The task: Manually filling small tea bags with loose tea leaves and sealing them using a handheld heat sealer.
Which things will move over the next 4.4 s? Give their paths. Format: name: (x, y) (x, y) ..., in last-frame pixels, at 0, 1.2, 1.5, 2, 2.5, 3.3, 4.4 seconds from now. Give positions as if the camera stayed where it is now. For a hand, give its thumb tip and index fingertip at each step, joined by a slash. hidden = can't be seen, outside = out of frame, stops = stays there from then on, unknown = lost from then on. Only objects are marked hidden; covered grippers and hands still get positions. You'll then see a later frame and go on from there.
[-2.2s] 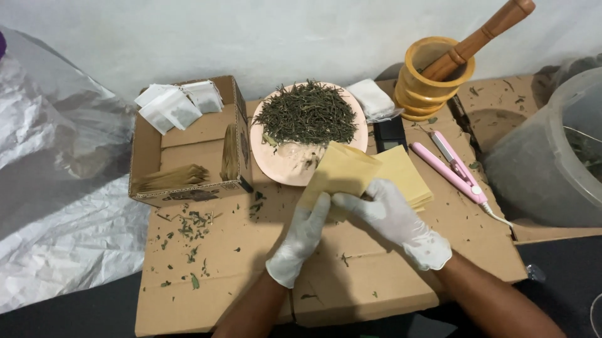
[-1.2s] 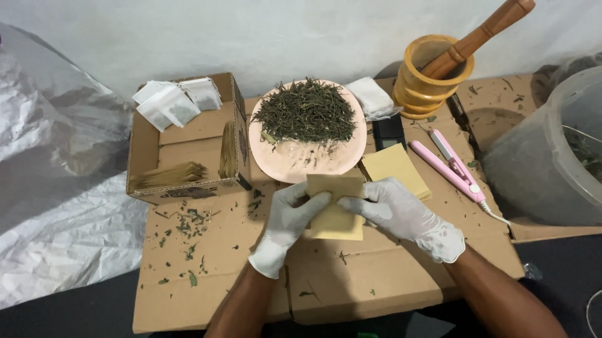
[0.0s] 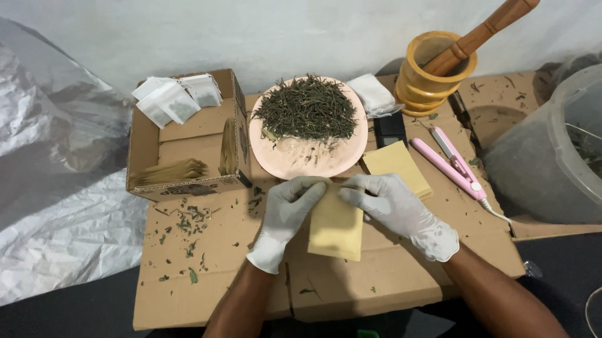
tan kraft paper pouch: (336, 222) (332, 191) (334, 193) (339, 195) (342, 202) (342, 201) (336, 193)
pink handheld heat sealer: (451, 165) (450, 168) (457, 163) (422, 193) (365, 187) (362, 184) (352, 193)
left hand: (324, 186)/(327, 180) (323, 188)/(327, 187) (324, 188)/(329, 188) (328, 193)/(334, 189) (340, 193)/(341, 199) (335, 193)/(338, 192) (338, 205)/(332, 175)
right hand: (338, 195)/(339, 201) (437, 174)/(464, 163) (444, 167)/(461, 158) (425, 215)/(415, 174) (367, 203)/(361, 171) (366, 196)/(358, 170) (359, 203)/(345, 181)

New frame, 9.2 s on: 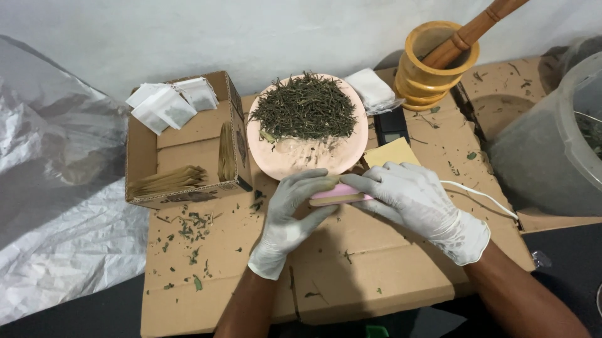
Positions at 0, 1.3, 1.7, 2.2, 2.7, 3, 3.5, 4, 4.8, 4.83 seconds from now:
tan kraft paper pouch: (335, 192) (331, 201) (332, 206) (333, 211) (331, 212) (334, 210) (338, 206) (335, 194) (337, 207) (337, 207)
pink handheld heat sealer: (350, 193) (346, 209) (346, 216) (345, 219) (344, 220) (346, 217) (359, 193) (376, 177) (362, 194) (362, 194)
left hand: (341, 204)/(333, 181) (332, 201)/(329, 193) (333, 205)/(330, 199) (331, 209)/(331, 205) (330, 207)/(333, 205) (331, 205)/(334, 201) (335, 213)/(333, 173) (329, 212)/(324, 204) (356, 228)/(351, 217) (357, 228)/(352, 217)
right hand: (354, 199)/(341, 180) (350, 219)/(343, 201) (353, 226)/(345, 208) (354, 229)/(347, 209) (353, 229)/(345, 211) (353, 226)/(347, 211) (367, 207)/(358, 186) (378, 195)/(367, 191) (363, 215)/(354, 193) (363, 215)/(354, 193)

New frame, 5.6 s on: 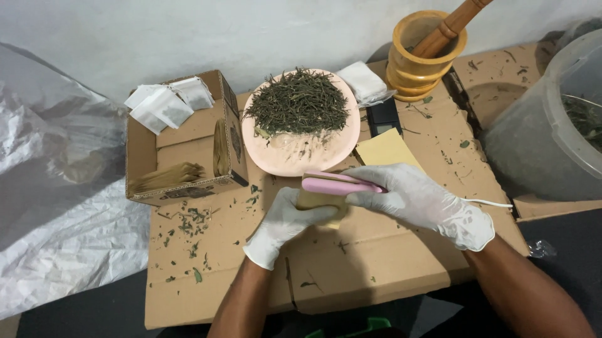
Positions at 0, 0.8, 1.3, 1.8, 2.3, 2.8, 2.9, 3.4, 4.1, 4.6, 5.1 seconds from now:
pink handheld heat sealer: (345, 185) (339, 199) (334, 204) (337, 193) (337, 196) (336, 204) (334, 206) (333, 211) (335, 202) (347, 179) (348, 176)
left hand: (347, 213)/(341, 208) (330, 216)/(335, 207) (327, 218)/(331, 191) (335, 214)/(325, 178) (334, 201)/(325, 183) (324, 200)/(324, 190) (320, 198)/(324, 192) (312, 203)/(322, 197) (299, 179)/(321, 182) (320, 201)/(324, 192) (313, 187)/(327, 190)
right hand: (344, 199)/(340, 176) (349, 210)/(337, 187) (342, 212)/(328, 195) (340, 200)/(333, 181) (337, 206)/(336, 189) (339, 213)/(333, 197) (341, 215)/(333, 199) (343, 220)/(333, 204) (344, 209)/(335, 193) (352, 194)/(343, 168) (349, 194)/(340, 170)

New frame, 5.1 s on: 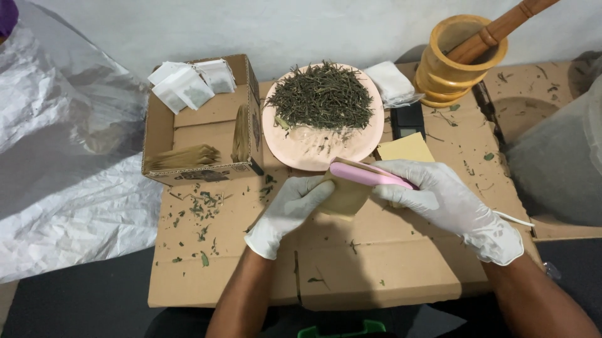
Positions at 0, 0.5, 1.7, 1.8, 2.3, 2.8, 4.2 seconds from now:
tan kraft paper pouch: (345, 193) (347, 193) (337, 181) (332, 177) (323, 169) (325, 171) (299, 151)
pink handheld heat sealer: (373, 177) (374, 176) (381, 171) (388, 165) (465, 135) (472, 157) (473, 170)
left hand: (335, 183)/(348, 188) (335, 184)/(350, 183) (318, 174)/(330, 180) (315, 173)/(326, 182) (308, 167)/(295, 195) (312, 168)/(292, 196) (283, 160)/(295, 165)
right hand: (372, 195)/(364, 169) (372, 192)/(364, 167) (376, 191)/(373, 152) (388, 183)/(375, 152) (460, 156)/(475, 114) (461, 168)/(483, 163) (374, 189)/(371, 179)

